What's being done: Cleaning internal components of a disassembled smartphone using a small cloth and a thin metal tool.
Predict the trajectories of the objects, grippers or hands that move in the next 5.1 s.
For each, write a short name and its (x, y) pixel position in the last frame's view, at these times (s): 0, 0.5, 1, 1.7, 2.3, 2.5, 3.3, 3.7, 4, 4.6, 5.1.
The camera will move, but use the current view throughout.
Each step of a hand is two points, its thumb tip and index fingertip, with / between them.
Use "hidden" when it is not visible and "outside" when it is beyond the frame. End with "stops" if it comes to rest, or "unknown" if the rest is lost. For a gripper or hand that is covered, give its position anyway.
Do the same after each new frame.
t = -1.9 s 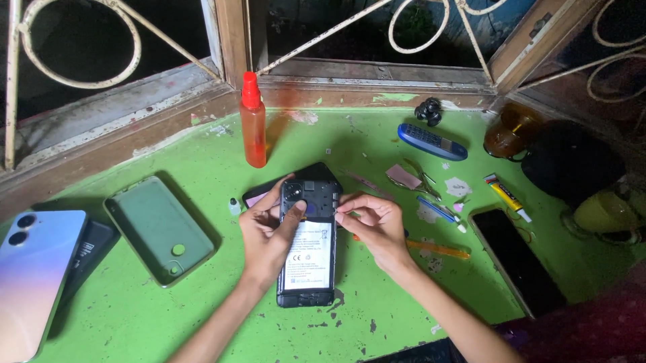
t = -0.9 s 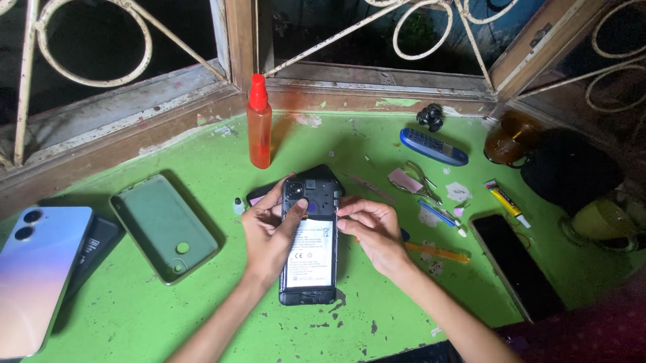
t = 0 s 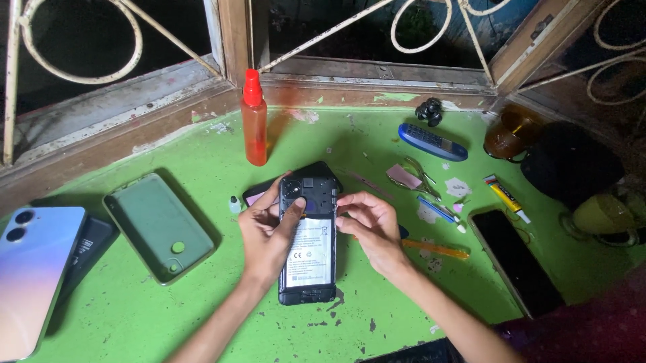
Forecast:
right hand: (334, 222)/(337, 203) (339, 216)/(343, 192) (339, 217)/(343, 196) (340, 218)/(342, 215) (342, 214)/(345, 206) (342, 216)/(347, 209) (339, 217)/(345, 205) (337, 213)/(341, 206) stops

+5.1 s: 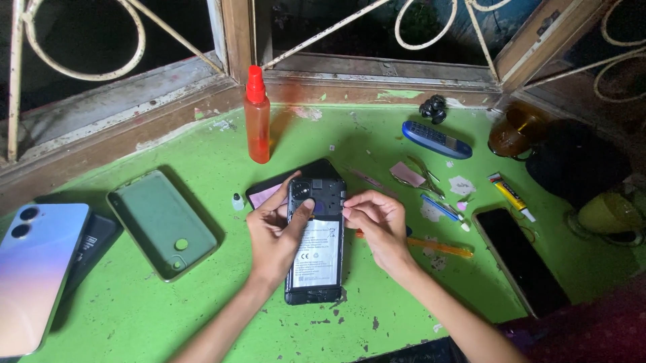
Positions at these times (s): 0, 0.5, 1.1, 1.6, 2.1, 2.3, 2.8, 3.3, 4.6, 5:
disassembled black smartphone with white battery: (315, 240) (317, 242) (317, 243) (314, 240) (313, 239) (312, 239) (311, 238) (313, 238) (300, 232) (302, 233)
left hand: (310, 207)/(300, 174) (315, 210)/(306, 177) (315, 205)/(307, 172) (310, 202)/(301, 169) (306, 202)/(298, 171) (306, 201)/(297, 170) (306, 205)/(296, 171) (308, 201)/(299, 167) (289, 193)/(278, 164) (293, 195)/(282, 165)
right hand: (341, 211)/(342, 204) (346, 214)/(355, 202) (345, 212)/(354, 202) (340, 210)/(348, 202) (343, 215)/(343, 209) (342, 214)/(341, 211) (342, 213)/(341, 207) (342, 214)/(345, 207) (420, 185)/(409, 175) (423, 210)/(412, 205)

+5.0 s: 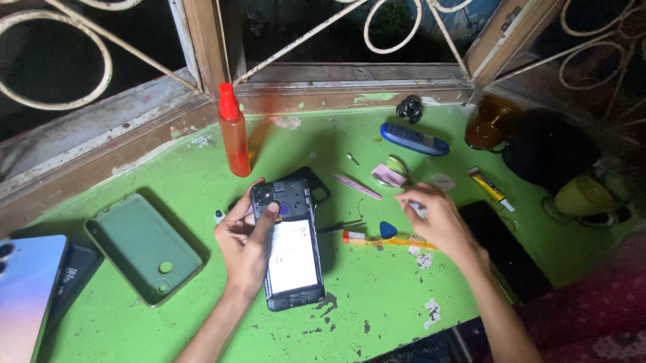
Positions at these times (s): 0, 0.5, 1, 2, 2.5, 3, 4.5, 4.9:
disassembled black smartphone with white battery: (289, 243) (289, 244) (260, 258) (287, 252) (288, 252) (308, 263) stops
thin metal pry tool: (340, 226) (340, 226) (340, 226) hidden hidden (451, 262) (398, 259) (397, 260)
left hand: (276, 206)/(263, 178) (278, 208)/(263, 180) (256, 213)/(257, 177) (283, 212)/(279, 181) (283, 212)/(278, 181) (308, 224)/(300, 195) (304, 222)/(295, 192) (302, 222)/(293, 192)
right hand: (408, 208)/(397, 204) (376, 214)/(365, 210) (399, 180)/(388, 175) (332, 241)/(331, 240) (329, 222)/(320, 217) (440, 253)/(424, 239) (376, 256)/(373, 245) (376, 256)/(374, 246)

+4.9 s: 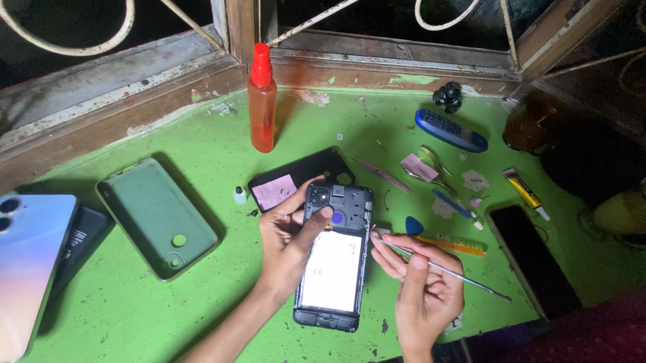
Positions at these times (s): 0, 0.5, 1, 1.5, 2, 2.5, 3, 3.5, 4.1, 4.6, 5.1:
thin metal pry tool: (442, 268) (442, 269) (440, 268) (440, 276) (433, 285) (437, 280) (440, 279) (435, 282) (434, 288) (442, 274) (439, 285)
right hand: (411, 258)/(409, 247) (409, 259)/(409, 248) (407, 260)/(406, 251) (405, 262)/(406, 255) (397, 267)/(401, 260) (406, 269)/(412, 265) (405, 266)/(410, 260) (398, 267)/(401, 260) (401, 273)/(394, 258) (407, 264)/(405, 255) (401, 273)/(400, 262)

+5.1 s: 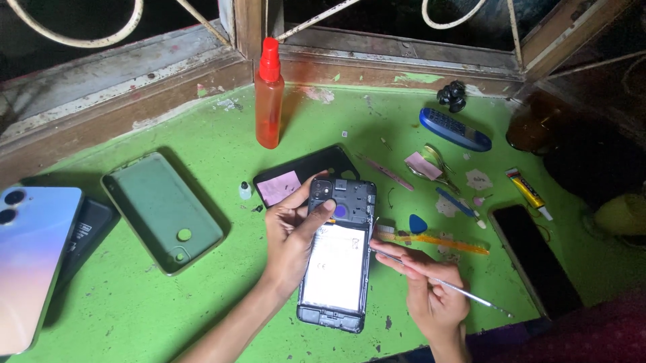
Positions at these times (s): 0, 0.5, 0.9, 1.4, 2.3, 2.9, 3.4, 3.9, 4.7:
thin metal pry tool: (443, 282) (442, 281) (445, 272) (441, 279) (432, 273) (429, 271) (431, 271) (446, 264) (446, 258)
right hand: (405, 271)/(405, 259) (406, 266)/(401, 253) (407, 260)/(406, 251) (405, 264)/(402, 253) (402, 254)/(401, 244) (403, 251)/(396, 241) (399, 250)/(396, 239) (412, 246)/(407, 231) (409, 240)/(416, 234)

